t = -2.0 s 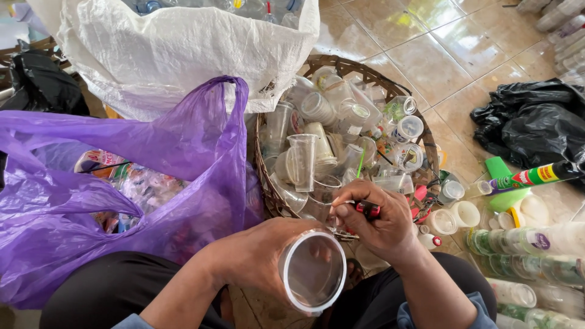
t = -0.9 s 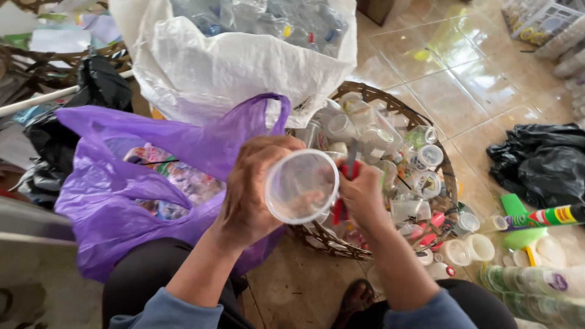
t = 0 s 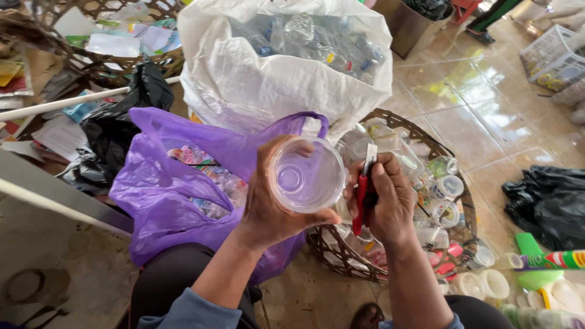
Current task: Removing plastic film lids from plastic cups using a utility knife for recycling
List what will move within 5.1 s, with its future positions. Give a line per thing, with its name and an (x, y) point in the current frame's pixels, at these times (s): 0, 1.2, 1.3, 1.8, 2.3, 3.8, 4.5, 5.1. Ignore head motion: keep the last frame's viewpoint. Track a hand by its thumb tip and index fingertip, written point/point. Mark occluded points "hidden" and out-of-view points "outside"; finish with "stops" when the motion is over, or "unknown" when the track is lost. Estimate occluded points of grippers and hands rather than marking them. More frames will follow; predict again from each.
clear plastic cup: (303, 175) (332, 187) (332, 186) (334, 187) (335, 186) (324, 189) (324, 181) (327, 192)
red utility knife: (364, 187) (366, 214) (366, 215) (373, 222) (383, 217) (381, 209) (373, 209) (368, 199)
left hand: (340, 225)/(293, 138) (353, 243)/(336, 153) (352, 239)/(339, 155) (360, 233)/(337, 151) (356, 221)/(337, 154) (350, 219)/(352, 166) (350, 206)/(326, 147) (347, 197)/(325, 153)
right hand: (377, 165)/(363, 163) (375, 188)/(359, 193) (373, 189)/(358, 194) (389, 198)/(375, 182) (363, 200)/(365, 196) (359, 196)/(361, 201) (364, 194)/(363, 185) (360, 192)/(368, 187)

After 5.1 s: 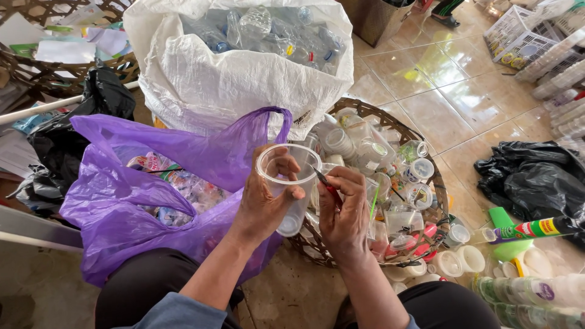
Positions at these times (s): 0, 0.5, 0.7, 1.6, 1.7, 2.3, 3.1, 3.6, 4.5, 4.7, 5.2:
clear plastic cup: (290, 187) (290, 206) (293, 201) (300, 187) (296, 182) (307, 205) (304, 193) (311, 203) (319, 208) (322, 207) (319, 211)
red utility knife: (331, 190) (368, 195) (355, 208) (367, 192) (362, 195) (344, 197) (348, 206) (349, 215) (370, 231) (367, 230) (379, 218)
left hand: (309, 190)/(286, 149) (297, 196)/(297, 164) (313, 199)/(297, 162) (321, 210)/(295, 159) (325, 213)/(295, 157) (330, 225)/(305, 171) (321, 211)/(295, 167) (337, 219)/(306, 171) (350, 225)/(314, 181) (348, 227)/(314, 180) (331, 223)/(310, 183)
right hand: (322, 184)/(330, 179) (357, 178)/(370, 180) (333, 191)/(345, 175) (348, 192)/(350, 183) (360, 196)/(354, 192) (338, 199)/(341, 193) (345, 204)/(348, 203) (342, 216)/(347, 204) (357, 212)/(359, 207) (357, 216)/(356, 214) (379, 201)/(373, 197)

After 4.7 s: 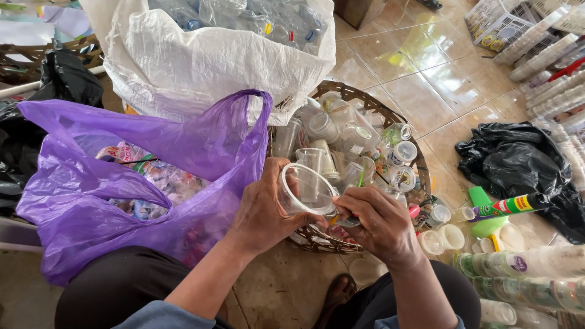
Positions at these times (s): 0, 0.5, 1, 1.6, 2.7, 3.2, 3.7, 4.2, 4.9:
clear plastic cup: (302, 197) (299, 201) (305, 207) (301, 210) (295, 202) (299, 201) (295, 199) (296, 196) (290, 195)
red utility knife: (347, 219) (360, 206) (343, 218) (342, 218) (357, 199) (353, 201) (356, 206) (343, 206) (346, 217)
left hand: (329, 217)/(292, 170) (312, 214)/(288, 173) (318, 224)/(292, 180) (317, 233)/(303, 178) (313, 215)/(306, 178) (313, 213)/(300, 176) (309, 208)/(300, 176) (312, 206)/(296, 172) (309, 200)/(294, 170)
right hand: (337, 205)/(336, 203) (360, 188)/(354, 185) (347, 195)/(337, 199) (341, 207)/(335, 212) (333, 203)/(338, 203) (333, 202)/(333, 202) (333, 200)/(334, 201) (327, 204)/(329, 204) (327, 198)/(329, 202)

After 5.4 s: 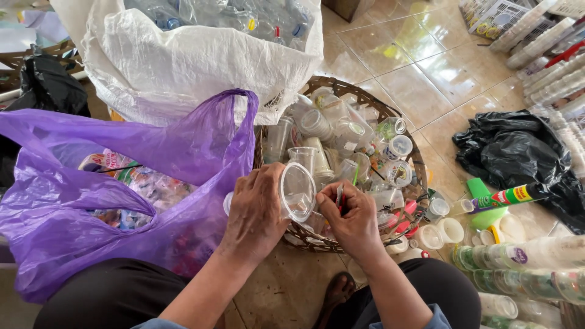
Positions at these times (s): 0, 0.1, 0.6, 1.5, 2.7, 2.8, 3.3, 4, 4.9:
clear plastic cup: (282, 195) (282, 195) (260, 171) (196, 188) (128, 194) (132, 199) (171, 162) (501, 252) (386, 272)
red utility knife: (342, 200) (342, 200) (337, 232) hidden (362, 184) (361, 183) (336, 216) (558, 293) (409, 277)
left hand: (300, 199)/(285, 169) (300, 200)/(284, 169) (283, 185)/(252, 144) (235, 190)/(160, 159) (142, 158)/(112, 175) (143, 166)/(112, 180) (136, 122)/(157, 125) (282, 209)/(308, 153) (223, 203)/(234, 162)
right hand: (317, 198)/(320, 203) (318, 197)/(320, 203) (312, 233)/(316, 232) (247, 179)/(254, 166) (357, 196)/(358, 174) (358, 196)/(359, 174) (308, 225)/(322, 193) (529, 277)/(553, 263) (399, 274)/(412, 259)

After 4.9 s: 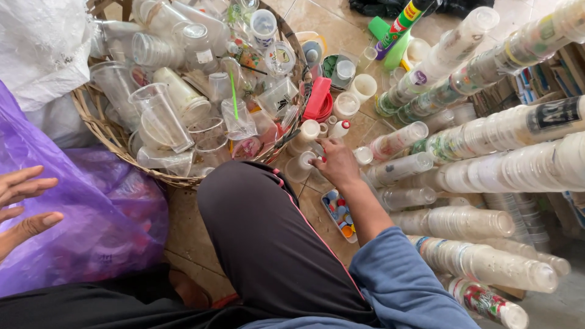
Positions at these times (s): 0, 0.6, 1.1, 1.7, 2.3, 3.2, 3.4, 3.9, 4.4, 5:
red utility knife: (322, 158) (313, 152) (333, 121) (263, 118) (143, 111) (118, 148) (132, 142) (144, 159) (147, 159) (140, 156)
clear plastic cup: (162, 117) (162, 117) (162, 117) (175, 124) (123, 125) (117, 160) (122, 158) (126, 157) (125, 162) (138, 186)
left hand: (58, 222)/(35, 169) (63, 222)/(36, 169) (86, 206)/(61, 158) (100, 187)/(70, 157) (49, 204)/outside (103, 194)/(61, 133) (111, 190)/(80, 128) (126, 186)/(104, 131) (118, 199)/(91, 129) (125, 199)/(98, 132)
right hand: (312, 162)/(317, 140) (314, 162)/(314, 155) (319, 125)/(336, 133) (161, 145)/(182, 119) (122, 159)/(94, 73) (142, 146)/(112, 150) (167, 147)/(116, 147) (158, 154)/(150, 152) (139, 177)/(111, 147) (129, 195)/(133, 181)

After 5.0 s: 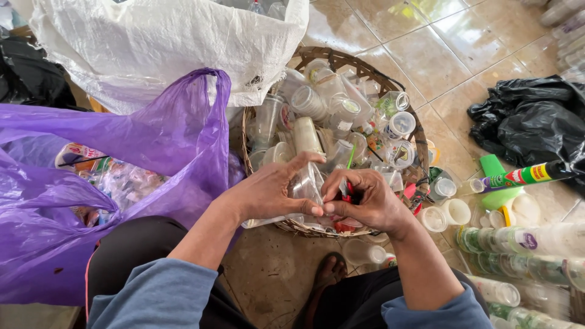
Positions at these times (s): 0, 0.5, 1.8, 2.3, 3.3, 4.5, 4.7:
red utility knife: (348, 193) (353, 193) (363, 200) (368, 188) (356, 197) (359, 162) (351, 155)
clear plastic cup: (288, 198) (284, 200) (298, 183) (296, 180) (295, 176) (306, 199) (292, 177)
left hand: (325, 214)/(317, 158) (316, 187)/(316, 163) (320, 207)/(314, 141) (310, 216)/(313, 141) (318, 210)/(309, 142) (319, 225)/(321, 161) (314, 202)/(308, 144)
right hand: (322, 212)/(328, 204) (321, 206)/(331, 201) (326, 215)/(330, 196) (332, 196)/(334, 183) (332, 187)/(336, 194) (333, 160)/(341, 152) (323, 149)/(327, 146)

